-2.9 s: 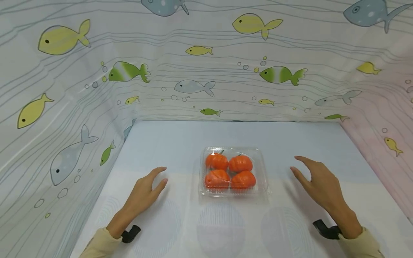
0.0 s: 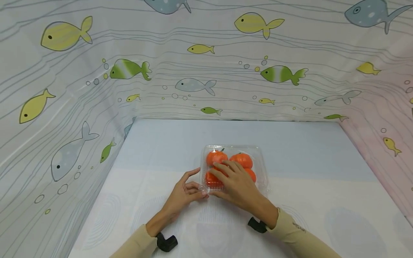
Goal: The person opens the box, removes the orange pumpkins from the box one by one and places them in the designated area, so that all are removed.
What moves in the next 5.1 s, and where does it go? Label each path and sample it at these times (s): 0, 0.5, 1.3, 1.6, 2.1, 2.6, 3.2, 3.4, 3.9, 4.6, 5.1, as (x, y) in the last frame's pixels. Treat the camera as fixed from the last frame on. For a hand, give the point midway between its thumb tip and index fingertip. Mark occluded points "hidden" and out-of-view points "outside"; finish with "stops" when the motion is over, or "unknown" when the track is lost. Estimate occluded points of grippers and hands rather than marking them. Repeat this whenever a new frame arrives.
right hand: (206, 184) (207, 184) (207, 185) (211, 184) (232, 184) (245, 185) (252, 182) (251, 181) (252, 179) (263, 162) (272, 147)

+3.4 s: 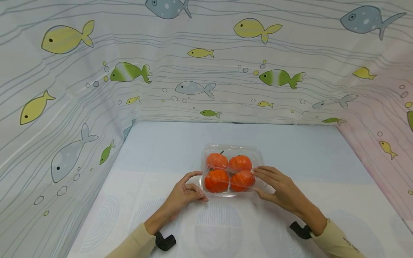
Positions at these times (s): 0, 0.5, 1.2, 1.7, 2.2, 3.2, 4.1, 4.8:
clear plastic clamshell box: (232, 171) (232, 170) (232, 168) (231, 166) (232, 162) (231, 155) stops
right hand: (250, 183) (251, 181) (261, 164) (270, 149) (270, 137) (260, 125) (252, 135) (251, 139)

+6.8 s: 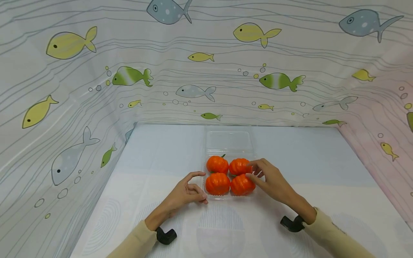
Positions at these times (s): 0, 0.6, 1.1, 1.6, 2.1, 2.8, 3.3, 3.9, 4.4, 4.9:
small orange pumpkin: (243, 185) (242, 186) (241, 187) (245, 184) (249, 176) (260, 163) (270, 157) (277, 152) (282, 148) (283, 145)
right hand: (244, 173) (236, 185) (235, 186) (237, 185) (243, 178) (256, 164) (266, 158) (272, 153) (278, 148) (280, 144)

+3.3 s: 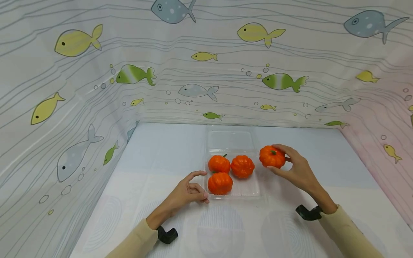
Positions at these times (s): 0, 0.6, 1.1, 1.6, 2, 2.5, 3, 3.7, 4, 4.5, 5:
small orange pumpkin: (272, 157) (280, 152) (284, 148) (286, 146) stops
right hand: (268, 158) (275, 153) (280, 149) (282, 145) (283, 144) (281, 144) (279, 141) (255, 146) (246, 150) (239, 159) (239, 169)

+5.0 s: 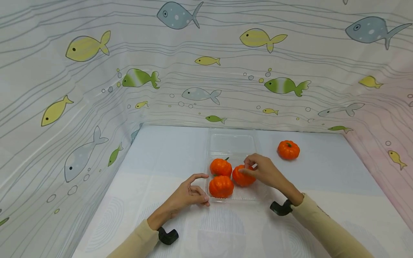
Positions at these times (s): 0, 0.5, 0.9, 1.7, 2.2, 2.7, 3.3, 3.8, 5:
small orange pumpkin: (243, 176) (243, 181) (244, 182) (248, 168) (255, 163) (263, 161) (274, 160) (285, 159) (311, 157)
right hand: (240, 172) (236, 178) (237, 183) (243, 169) (249, 164) (258, 162) (270, 162) (281, 161) (309, 156)

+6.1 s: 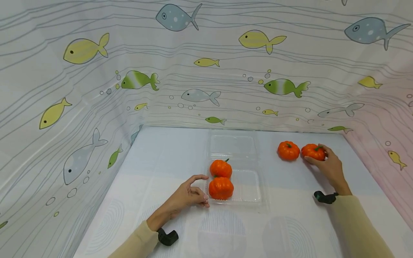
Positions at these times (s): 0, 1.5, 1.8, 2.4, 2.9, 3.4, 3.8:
right hand: (312, 150) (296, 137) (280, 140) (250, 152) (234, 165) (222, 180) (218, 185)

